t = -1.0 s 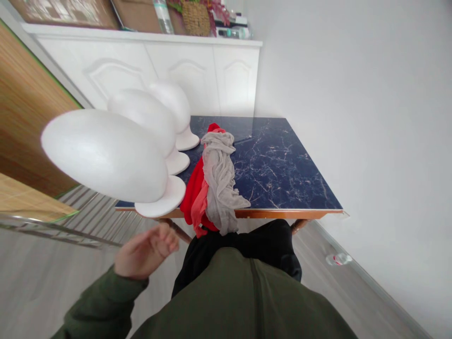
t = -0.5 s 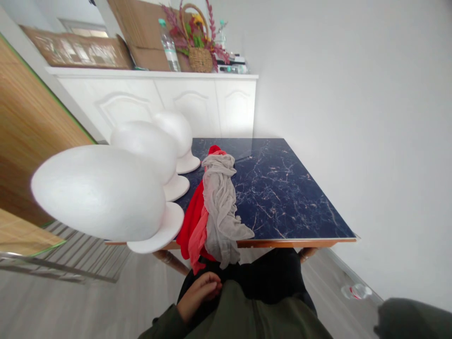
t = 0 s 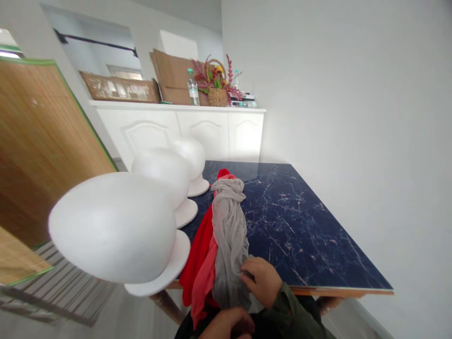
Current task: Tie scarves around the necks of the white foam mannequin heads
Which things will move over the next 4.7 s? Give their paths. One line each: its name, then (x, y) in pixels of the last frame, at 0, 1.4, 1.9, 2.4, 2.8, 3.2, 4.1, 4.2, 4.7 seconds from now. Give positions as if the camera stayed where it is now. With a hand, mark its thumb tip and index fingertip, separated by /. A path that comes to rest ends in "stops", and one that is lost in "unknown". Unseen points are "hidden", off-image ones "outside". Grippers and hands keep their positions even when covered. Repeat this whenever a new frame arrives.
white foam mannequin head: (122, 231) (118, 230) (207, 207) (291, 186) (281, 194) stops
gray scarf: (230, 237) (230, 237) (230, 237) (230, 237) (230, 237) (230, 237) (268, 248) (273, 253) (314, 245)
left hand: (250, 338)/(252, 334) (160, 272)/(149, 258) unknown
right hand: (242, 278)/(240, 267) (245, 252)/(245, 240) (252, 267)/(251, 246) (278, 228)/(288, 202) (269, 222)/(285, 208) (269, 240)/(280, 230) (269, 236)/(259, 247) (285, 258)/(265, 262) (357, 272)/(320, 250)

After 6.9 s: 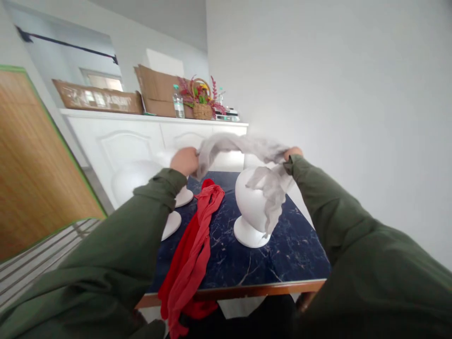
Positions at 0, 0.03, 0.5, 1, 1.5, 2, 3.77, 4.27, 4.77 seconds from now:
white foam mannequin head: (254, 202) (254, 202) (254, 202) (254, 202) (254, 202) (254, 202) (243, 210) (245, 210) (274, 180)
gray scarf: hidden hidden (270, 243) (258, 248) (257, 257) (258, 257) hidden (252, 267) (281, 252)

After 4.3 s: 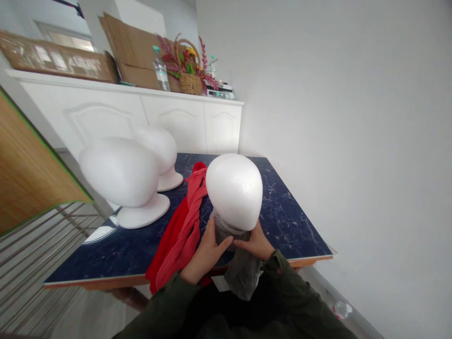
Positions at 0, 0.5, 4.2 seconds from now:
white foam mannequin head: (234, 195) (267, 164) (275, 162)
gray scarf: (240, 250) (270, 234) (286, 217)

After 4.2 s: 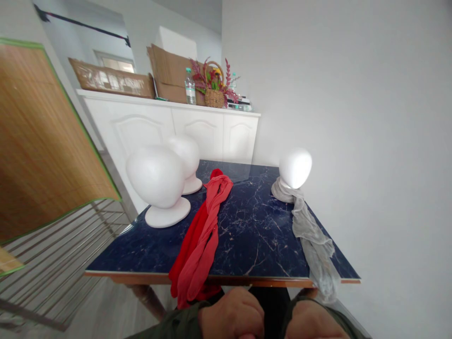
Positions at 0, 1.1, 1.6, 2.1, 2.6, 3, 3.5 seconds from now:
white foam mannequin head: (157, 182) (157, 182) (157, 182) (153, 175) (146, 167) (241, 187) (240, 197)
coral pink scarf: (206, 234) (206, 234) (207, 233) (240, 234) (294, 243) (325, 263) (305, 248)
left hand: outside (210, 306)/(216, 290) (177, 264)/(182, 260) unknown

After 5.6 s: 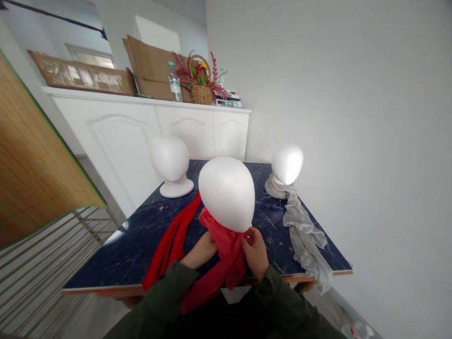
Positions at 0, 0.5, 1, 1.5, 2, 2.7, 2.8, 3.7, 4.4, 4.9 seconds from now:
white foam mannequin head: (227, 197) (227, 197) (227, 197) (227, 197) (225, 201) (224, 200) (226, 198) (288, 188) stops
coral pink scarf: (228, 250) (226, 248) (230, 247) (232, 243) (224, 249) (225, 244) (229, 240) (272, 217) stops
right hand: (241, 240)/(241, 231) (235, 247)/(233, 236) (229, 243)/(226, 240) (239, 240)/(236, 235) (236, 239)/(233, 235) (233, 243)/(239, 221) (236, 240)/(241, 221) (282, 224)/(297, 214) (216, 264)/(214, 251) (212, 249)/(212, 245)

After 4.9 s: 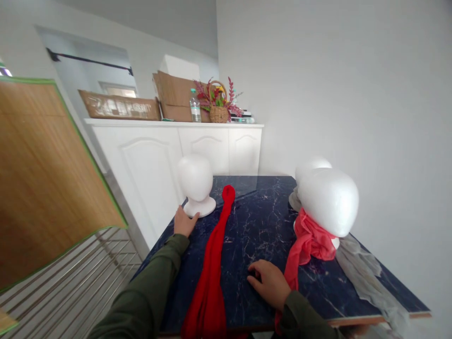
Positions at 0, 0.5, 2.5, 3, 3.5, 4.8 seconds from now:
white foam mannequin head: (196, 183) (193, 182) (280, 252) stops
bright red scarf: (213, 256) (213, 256) (305, 311) (313, 270) (237, 274) (286, 324)
left hand: (198, 212)/(181, 205) (204, 203)/(189, 196) (254, 265)/(249, 243) unknown
right hand: (251, 278)/(249, 273) (261, 253)/(260, 243) (290, 267)/(281, 242) (316, 269)/(305, 247) unknown

